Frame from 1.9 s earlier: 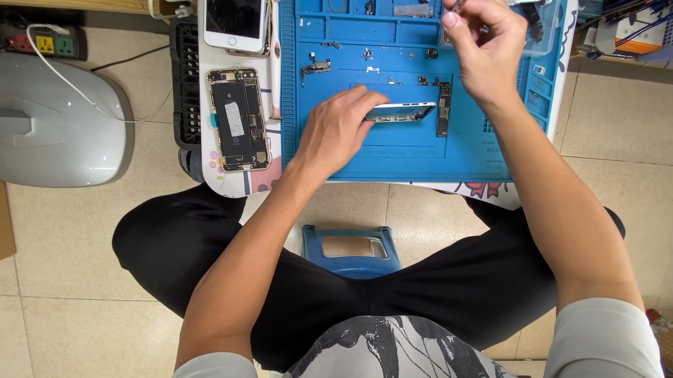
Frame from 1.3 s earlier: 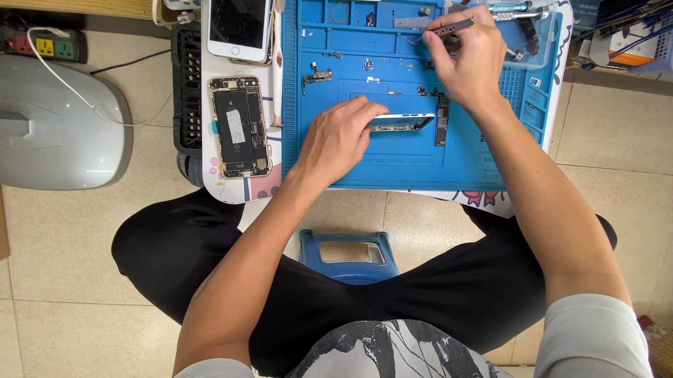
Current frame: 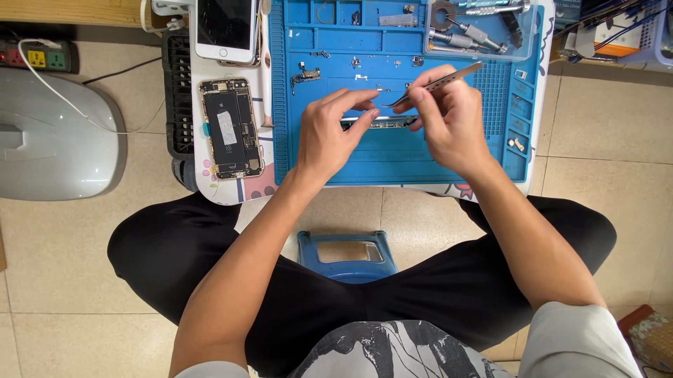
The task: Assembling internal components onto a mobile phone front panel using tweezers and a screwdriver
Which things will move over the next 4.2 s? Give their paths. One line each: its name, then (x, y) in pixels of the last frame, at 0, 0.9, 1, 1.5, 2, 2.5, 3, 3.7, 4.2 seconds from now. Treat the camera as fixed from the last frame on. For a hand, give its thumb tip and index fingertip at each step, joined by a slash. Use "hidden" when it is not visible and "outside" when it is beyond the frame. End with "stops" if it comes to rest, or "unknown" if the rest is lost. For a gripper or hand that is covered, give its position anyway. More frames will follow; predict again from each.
curved metal tweezers: (435, 84) (432, 94) (438, 97) (420, 128) stops
left hand: (377, 111)/(378, 94) (381, 114)/(380, 113) (381, 114)/(380, 113) (376, 111)/(380, 106) stops
right hand: (414, 88)/(412, 93) (412, 97)/(409, 103) (417, 98)/(414, 101) (405, 119)/(400, 124) stops

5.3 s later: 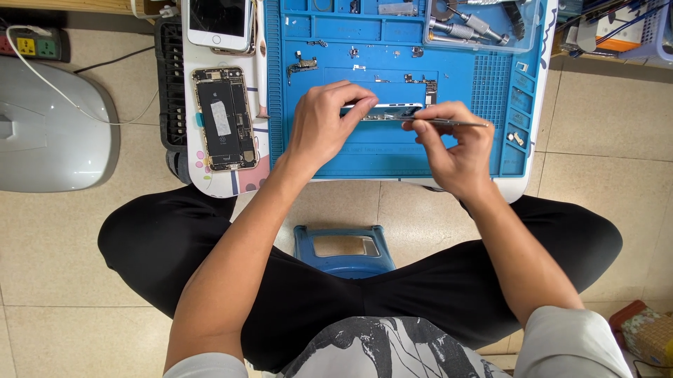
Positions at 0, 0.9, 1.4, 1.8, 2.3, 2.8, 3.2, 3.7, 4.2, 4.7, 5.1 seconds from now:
curved metal tweezers: (440, 122) (399, 127) (394, 127) (394, 126) (395, 127) (395, 127) (395, 127) (494, 98) (485, 113) (480, 122) (480, 122)
left hand: (372, 98)/(377, 100) (354, 123)/(365, 110) (351, 119)/(363, 111) (351, 119)/(362, 110) (352, 121)/(360, 113) (351, 119)/(358, 114) (351, 119)/(358, 114) (352, 115)/(367, 103) (354, 116)/(367, 107) (363, 116)/(374, 104) (361, 115)/(373, 104)
right hand: (415, 118)/(413, 115) (385, 126)/(383, 122) (381, 125)/(379, 121) (381, 125)/(379, 120) (382, 125)/(379, 119) (382, 125)/(379, 119) (382, 124)/(379, 118) (481, 106)/(486, 89) (487, 121)/(489, 107) (500, 79)/(493, 80) (494, 30)/(499, 24)

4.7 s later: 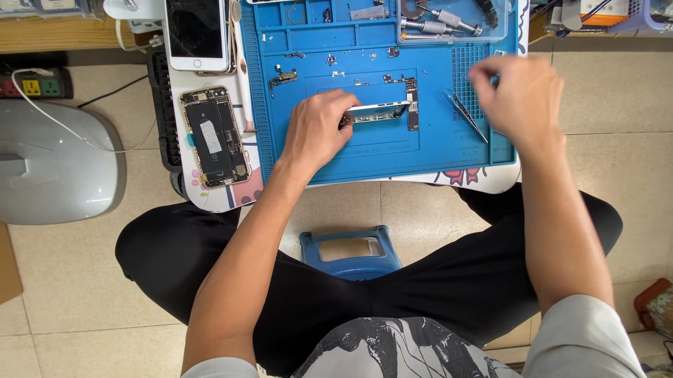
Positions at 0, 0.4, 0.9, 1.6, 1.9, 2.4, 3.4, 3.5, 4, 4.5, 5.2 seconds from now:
white phone front panel: (368, 112) (368, 113) (368, 111) (362, 112) (360, 111) (357, 112) stops
silver precision screwdriver: (453, 20) (450, 18) outside (372, 110) (369, 102) (366, 102) (344, 112) stops
left hand: (346, 121)/(356, 107) (344, 120)/(355, 108) (344, 117)/(356, 104) (342, 123)/(350, 114) (343, 119)/(352, 111) (344, 119)/(352, 111) (340, 116)/(339, 111) (339, 116)/(340, 108) (341, 116)/(349, 90) stops
right hand: (477, 70)/(471, 71) (468, 22)/(472, 16) outside (372, 113)/(373, 110) (369, 101)/(371, 101) (365, 102)/(368, 101) (348, 102)/(354, 97) (354, 95)/(355, 98) (351, 94)/(354, 95) (352, 94)/(358, 95) (349, 94)/(353, 92)

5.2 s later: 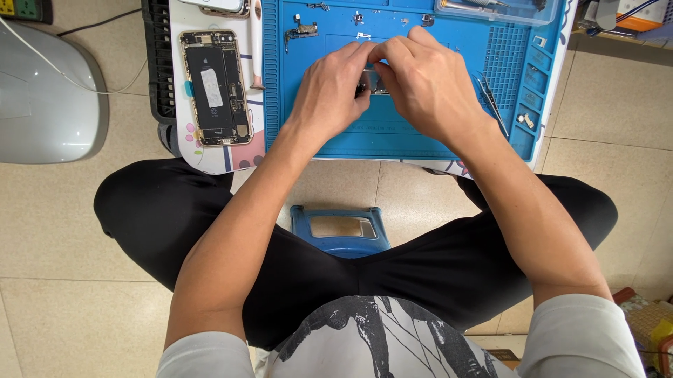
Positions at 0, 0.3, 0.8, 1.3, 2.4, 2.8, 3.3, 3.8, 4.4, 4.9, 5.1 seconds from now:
white phone front panel: (379, 82) (386, 82) (382, 82) (393, 84) stops
silver precision screwdriver: (374, 79) (385, 87) (402, 100) outside outside stops
left hand: (360, 83)/(375, 60) (363, 87)/(382, 60) (356, 101)/(387, 56) (362, 95)/(383, 68) (383, 100)/(383, 68) (395, 97)/(386, 67) stops
right hand: (379, 60)/(384, 58) (401, 61)/(397, 52) (387, 108)/(395, 104) outside outside outside outside outside stops

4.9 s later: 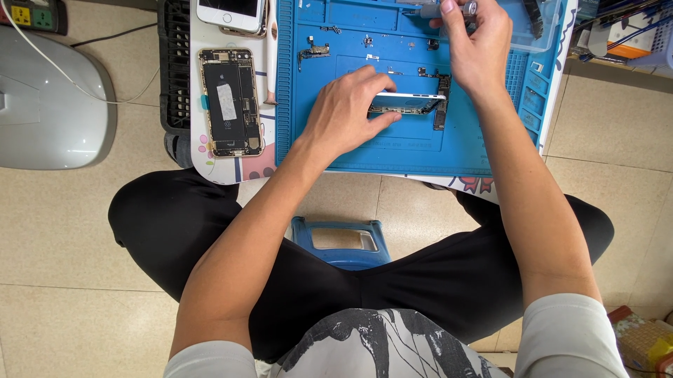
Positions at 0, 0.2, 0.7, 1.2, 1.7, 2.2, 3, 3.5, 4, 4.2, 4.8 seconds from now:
white phone front panel: (400, 102) (400, 102) (400, 102) (400, 102) (400, 103) (401, 103) (403, 120) (397, 119) stops
silver precision screwdriver: (443, 11) (444, 10) (445, 10) (446, 10) (459, 9) (470, 55) (464, 65) (444, 72) stops
left hand: (400, 115)/(392, 90) (399, 114)/(392, 90) (400, 114)/(392, 90) (399, 115)/(392, 90) (399, 87)/(394, 91) (404, 86)/(403, 84) (409, 133)/(396, 118) (408, 123)/(394, 117) stops
right hand: (447, 2)/(440, 2) (449, 2)/(442, 0) (449, 1)/(443, 4) (449, 0)/(443, 9) (473, 1)/(463, 1) (494, 40)/(473, 50) (451, 57)/(451, 63) (436, 64)/(436, 72) stops

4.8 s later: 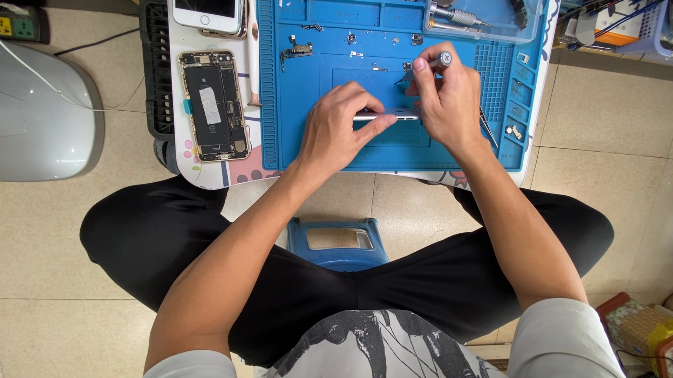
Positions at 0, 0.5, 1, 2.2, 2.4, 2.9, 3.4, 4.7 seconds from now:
white phone front panel: (382, 117) (382, 116) (382, 117) (386, 110) (388, 107) (387, 112) (387, 111) (358, 115)
silver precision screwdriver: (427, 66) (427, 66) (426, 67) (445, 61) (453, 56) (519, 15) (512, 5) (482, 11)
left hand: (393, 118)/(379, 113) (393, 118)/(380, 114) (393, 119)/(380, 114) (385, 95)/(383, 102) (383, 91)/(382, 102) (384, 99)/(380, 110) (386, 119)/(383, 107) (363, 122)/(360, 89)
right hand: (420, 58)/(419, 68) (419, 59)/(420, 70) (417, 59)/(419, 72) (443, 48)/(436, 58) (456, 42)/(448, 51) (516, 8)/(516, 5) (498, 4)/outside (493, 12)/(489, 2)

